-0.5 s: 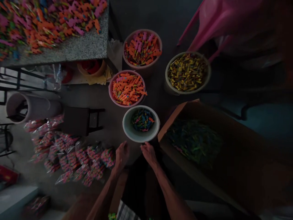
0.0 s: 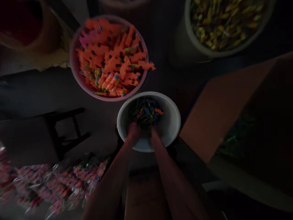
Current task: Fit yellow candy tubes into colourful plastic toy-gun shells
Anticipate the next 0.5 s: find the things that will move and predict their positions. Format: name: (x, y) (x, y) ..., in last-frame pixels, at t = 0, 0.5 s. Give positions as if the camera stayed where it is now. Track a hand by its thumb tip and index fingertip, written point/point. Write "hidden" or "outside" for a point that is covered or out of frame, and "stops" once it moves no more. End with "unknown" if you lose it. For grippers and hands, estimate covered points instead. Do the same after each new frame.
left hand: (140, 123)/(138, 119) (143, 117)/(142, 116)

